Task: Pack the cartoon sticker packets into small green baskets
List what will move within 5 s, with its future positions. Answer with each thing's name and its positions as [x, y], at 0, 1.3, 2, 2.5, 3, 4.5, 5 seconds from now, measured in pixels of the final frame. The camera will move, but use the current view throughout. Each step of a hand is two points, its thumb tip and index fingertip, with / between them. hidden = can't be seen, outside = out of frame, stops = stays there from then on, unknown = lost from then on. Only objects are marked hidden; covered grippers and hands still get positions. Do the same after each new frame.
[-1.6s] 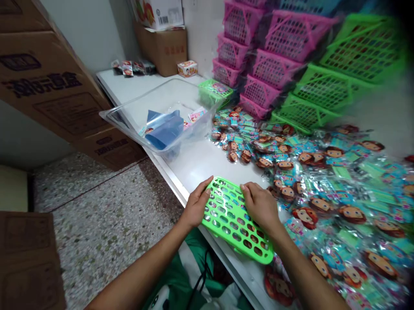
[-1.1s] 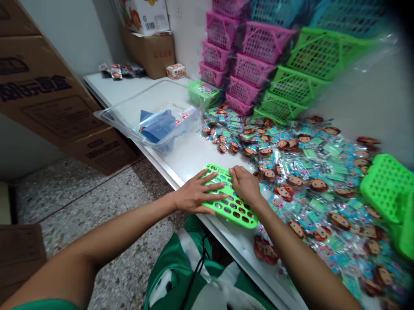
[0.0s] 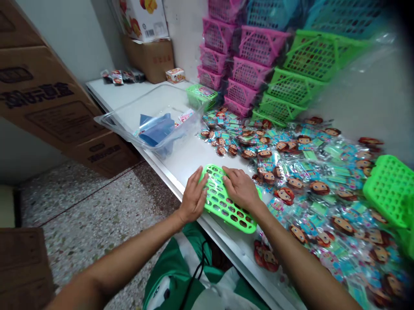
green plastic basket with perforated lid: [228, 200] [230, 204] [234, 206] [240, 203] stops
left hand: [206, 192]/[209, 176] [200, 194]/[202, 181] [221, 186]/[218, 165] [238, 206]/[240, 178] [238, 212]/[246, 187] [235, 227]/[248, 194] [235, 228]/[249, 194]
right hand: [225, 178]/[223, 169] [210, 168]/[216, 175] [212, 169]/[213, 173] [266, 175]/[262, 177] [266, 187]/[259, 191] [251, 239]/[252, 222] [263, 186]/[255, 184]

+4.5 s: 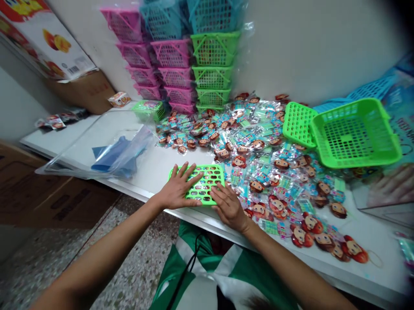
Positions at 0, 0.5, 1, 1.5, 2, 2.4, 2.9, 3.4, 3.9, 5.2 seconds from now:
green plastic basket with perforated lid: [199, 185] [199, 185] [195, 184] [193, 182] [191, 185] [187, 186] [180, 188] [181, 186] [184, 189] [190, 193]
left hand: [200, 206]/[204, 175] [200, 207]/[204, 175] [198, 207]/[202, 173] [197, 205]/[197, 169] [199, 206]/[198, 169] [196, 204]/[194, 168] [170, 200]/[165, 188] [169, 182]/[169, 171] [169, 178]/[173, 168] [165, 184]/[176, 182]
right hand: [216, 209]/[211, 195] [211, 164]/[210, 166] [203, 165]/[202, 157] [218, 149]/[204, 153] [204, 174]/[203, 159] [195, 195]/[195, 171] [194, 199]/[193, 173] [194, 200]/[190, 176] [196, 192]/[195, 174] [182, 167]/[184, 174]

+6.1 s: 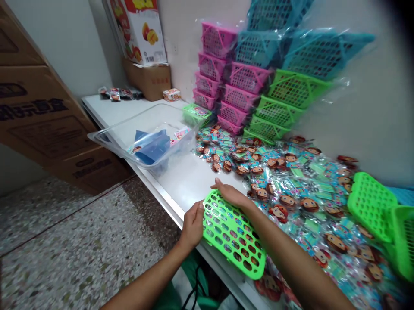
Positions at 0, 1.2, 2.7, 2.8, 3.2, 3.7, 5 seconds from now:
clear plastic bag: hidden hidden [200, 156] [201, 163] [205, 184] [206, 213] [186, 216]
left hand: [204, 205]/[209, 199] [207, 205]/[207, 196] [183, 145]/[187, 144] [173, 158]/[177, 155] [175, 190]/[178, 185] [177, 193]/[175, 188] [178, 200]/[177, 201]
right hand: [217, 179]/[212, 187] [213, 185]/[214, 191] [238, 182]/[241, 168] unknown

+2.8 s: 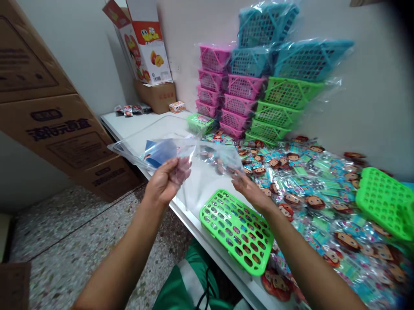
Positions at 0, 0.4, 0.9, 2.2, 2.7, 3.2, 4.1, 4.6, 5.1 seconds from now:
green plastic basket with perforated lid: [237, 232] [237, 232] [237, 232] [237, 232] [237, 232] [237, 232] [237, 236] [233, 229] [220, 221]
clear plastic bag: [202, 164] [207, 184] [210, 211] [190, 209] [195, 219] [183, 208] [195, 195] [199, 192] [203, 196]
left hand: [178, 160]/[181, 157] [181, 190]/[184, 186] [183, 193]/[181, 190] [183, 195]/[183, 197] [167, 207]/[172, 201] [159, 190]/[164, 186] [184, 200]/[183, 203] [195, 212]/[197, 214] [192, 208]/[194, 204]

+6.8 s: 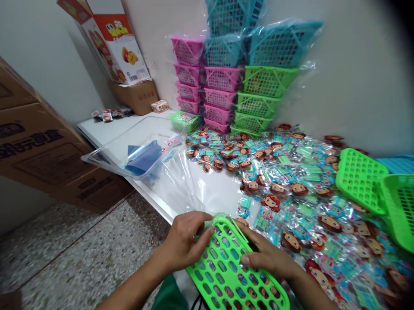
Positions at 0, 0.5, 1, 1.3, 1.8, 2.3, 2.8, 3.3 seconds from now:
green plastic basket with perforated lid: [234, 269] [239, 273] [237, 268] [234, 269] [232, 269] [230, 266] [224, 269] [222, 273]
clear plastic bag: [191, 189] [198, 192] [208, 193] [204, 190] [204, 195] [205, 194] [205, 195] [203, 206]
left hand: [210, 230]/[214, 224] [218, 242]/[225, 229] [192, 244]/[175, 221] [187, 239]/[191, 226] [185, 238]/[186, 230] [197, 257]/[197, 251] [198, 255]/[199, 239] [193, 248]/[192, 248]
right hand: [246, 260]/[230, 219] [242, 259]/[230, 224] [253, 253]/[243, 224] [251, 253]/[243, 222] [250, 253]/[240, 225] [246, 246]/[242, 226] [241, 255]/[237, 231] [241, 260]/[237, 233]

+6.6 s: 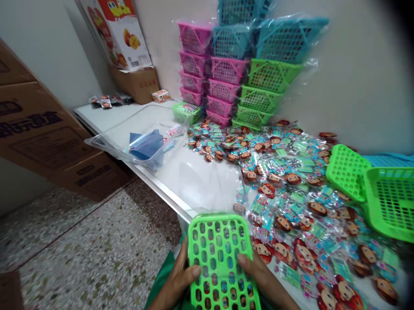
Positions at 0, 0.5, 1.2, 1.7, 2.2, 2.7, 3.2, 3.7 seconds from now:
green plastic basket with perforated lid: [221, 265] [221, 254] [211, 191] [208, 191] [209, 190] [204, 186] stops
clear plastic bag: [219, 226] [217, 211] [208, 179] [206, 182] [207, 183] [204, 182] [206, 183] [206, 185]
left hand: [198, 264]/[197, 231] [198, 246]/[202, 234] [187, 190]/[185, 183] [204, 203]/[185, 189] [212, 215]/[202, 192] [209, 211]/[200, 191] [211, 212]/[199, 194] [195, 199]/[188, 190]

